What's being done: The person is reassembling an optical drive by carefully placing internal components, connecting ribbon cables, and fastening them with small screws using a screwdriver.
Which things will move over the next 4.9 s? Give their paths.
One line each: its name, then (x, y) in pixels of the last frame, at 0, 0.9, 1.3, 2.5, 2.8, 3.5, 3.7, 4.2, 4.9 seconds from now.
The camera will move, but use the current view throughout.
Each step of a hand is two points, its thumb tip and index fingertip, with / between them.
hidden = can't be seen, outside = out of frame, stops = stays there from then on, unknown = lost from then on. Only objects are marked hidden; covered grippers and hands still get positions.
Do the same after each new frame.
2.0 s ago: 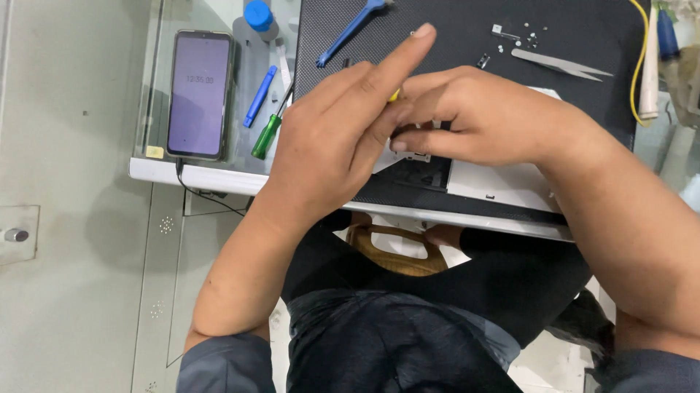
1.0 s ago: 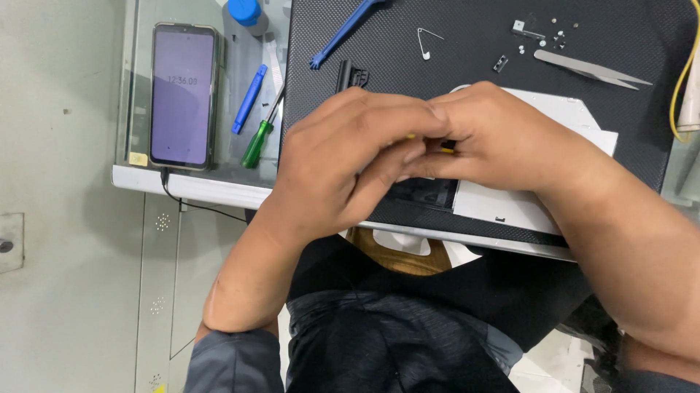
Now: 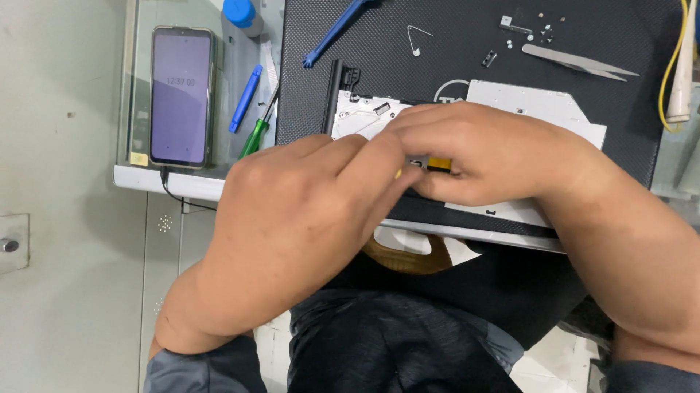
black precision screwdriver with yellow cap: (398, 172) (391, 149) (392, 121) (410, 104) (416, 114) (399, 137) (396, 132) (395, 127) (393, 119)
left hand: (401, 163)/(364, 178) (417, 126)/(341, 191) (366, 183)/(370, 172) (362, 171)/(367, 168) (308, 133)/(307, 130) (325, 126)/(323, 119) (323, 125)/(322, 117) (322, 123)/(323, 118) (326, 129)/(327, 126)
right hand: (408, 172)/(387, 173) (399, 179)/(391, 177) (392, 155)/(368, 149) (403, 131)/(383, 133) (402, 142)/(393, 151) (389, 155)/(350, 126) (390, 156)/(346, 125) (388, 152)/(348, 138) (386, 152)/(418, 124)

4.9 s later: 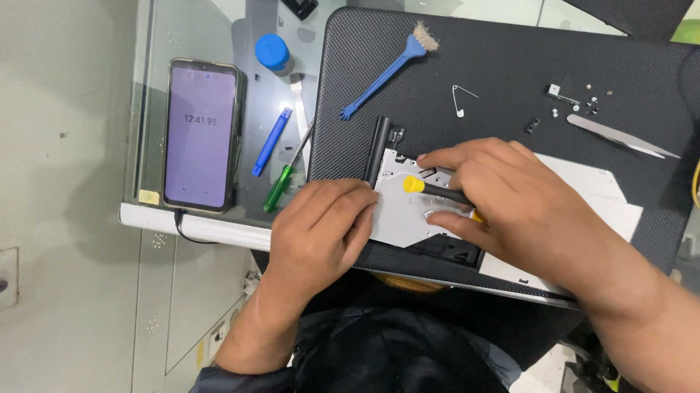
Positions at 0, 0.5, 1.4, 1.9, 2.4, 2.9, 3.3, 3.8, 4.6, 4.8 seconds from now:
black precision screwdriver with yellow cap: (440, 191) (432, 198) (426, 196) (426, 180) (415, 186) (514, 192) (488, 178) (485, 195) (483, 246) (483, 253)
left hand: (370, 199)/(372, 197) (369, 200)/(371, 196) (366, 233)/(367, 234) (369, 237)/(369, 236) (367, 236)/(369, 238) (368, 232)/(368, 240) (368, 229)/(368, 240) (368, 228)/(370, 235) stops
right hand: (430, 223)/(468, 201) (428, 230)/(464, 209) (423, 236)/(438, 203) (418, 230)/(423, 195) (408, 231)/(435, 204) (505, 221)/(529, 207) (486, 210)/(487, 177) (479, 209)/(498, 190) (497, 214)/(491, 218) (497, 217)/(492, 227)

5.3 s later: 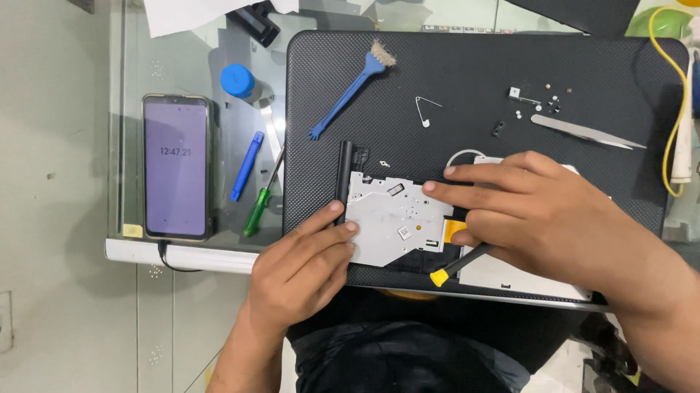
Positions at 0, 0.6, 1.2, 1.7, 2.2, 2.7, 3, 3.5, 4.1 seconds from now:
black precision screwdriver with yellow cap: (463, 261) (479, 218) (474, 233) (467, 225) (464, 223) (463, 224) (460, 224) stops
left hand: (350, 247)/(348, 248) (345, 245)/(351, 251) (348, 226)/(350, 225) (400, 189)/(411, 207) (401, 197)/(419, 200) (408, 192)/(404, 204) (403, 190)/(410, 207) (399, 206)/(416, 210) (412, 194)/(413, 200)
right hand: (463, 238)/(461, 227) (463, 207)/(497, 206) (481, 201)/(468, 214) (486, 198)/(469, 211) (486, 197)/(465, 206) (497, 198)/(467, 213) (496, 200)/(467, 212) (496, 200)/(468, 213) (492, 197)/(450, 204)

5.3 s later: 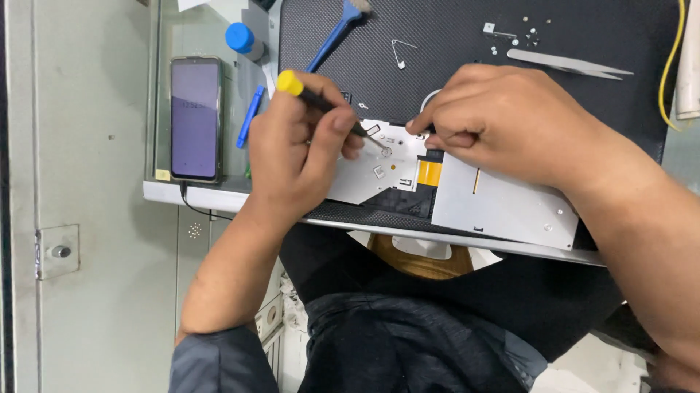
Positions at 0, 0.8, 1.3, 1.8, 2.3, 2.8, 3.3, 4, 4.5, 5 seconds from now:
black precision screwdriver with yellow cap: (331, 110) (336, 100) (370, 113) (372, 111) (375, 113) (377, 116) (379, 119) outside outside outside
left hand: (343, 107)/(339, 110) (345, 96)/(341, 102) (389, 120)/(390, 111) (383, 104)/(372, 95) (381, 113)/(398, 108) (348, 113)/(390, 97) (368, 138)/(363, 134) (290, 119)/(314, 89) (375, 45)/(383, 45) (457, 34)/(473, 48)
right hand: (442, 131)/(485, 137) (432, 129)/(486, 132) (440, 130)/(482, 139) (445, 129)/(483, 140) (445, 132)/(483, 138) (422, 130)/(401, 81) (372, 119)/(396, 124) (457, 35)/(449, 5) outside outside

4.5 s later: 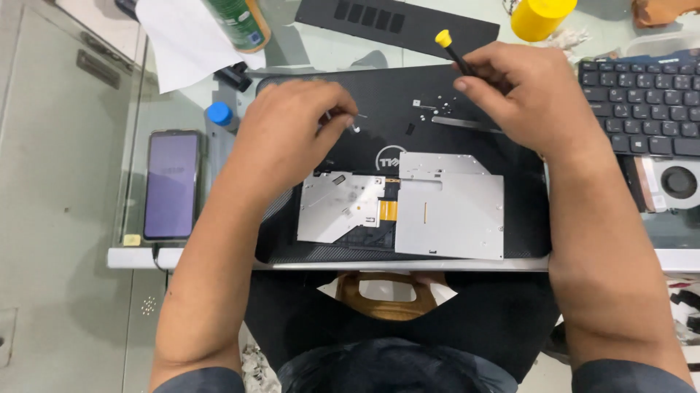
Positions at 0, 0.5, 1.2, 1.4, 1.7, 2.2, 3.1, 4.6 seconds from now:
black precision screwdriver with yellow cap: (462, 66) (480, 56) (471, 66) (468, 71) (470, 72) (469, 73) hidden (463, 81)
left hand: (342, 117)/(348, 117) (399, 108)/(411, 117) (363, 155)/(364, 152) (357, 181)/(359, 181) (362, 173)/(358, 186) (362, 178)/(361, 181) (356, 184)/(363, 187) (349, 179)/(362, 188)
right hand: (462, 84)/(467, 69) (478, 71)/(482, 65) (470, 83)/(480, 71) (471, 84)/(479, 74) (471, 86)/(477, 76) (468, 87)/(481, 87) unknown

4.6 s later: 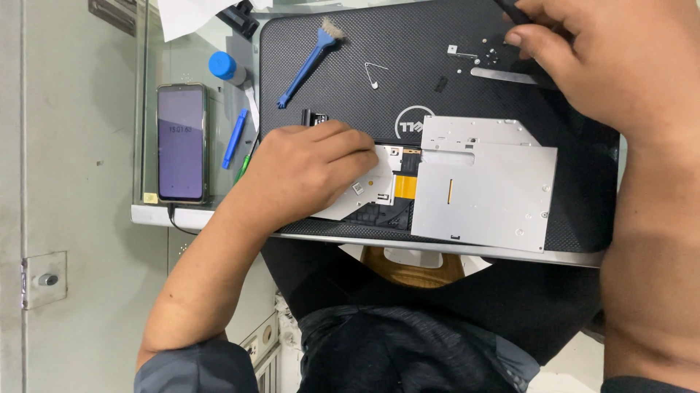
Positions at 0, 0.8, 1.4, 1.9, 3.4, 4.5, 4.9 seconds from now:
black precision screwdriver with yellow cap: (514, 13) (512, 10) (511, 11) (419, 96) (325, 161) (328, 152) (329, 151)
left hand: (352, 145)/(367, 156) (364, 155)/(369, 159) (364, 153)/(370, 158) (386, 150)/(380, 43) (342, 160)/(352, 162) (340, 154)/(358, 175) (339, 153)/(357, 175)
right hand: (517, 27)/(525, 19) (518, 27)/(536, 33) (517, 28)/(525, 23) (424, 118)/(421, 102) (392, 165)/(368, 164) (397, 168)/(375, 162) (400, 152)/(374, 157)

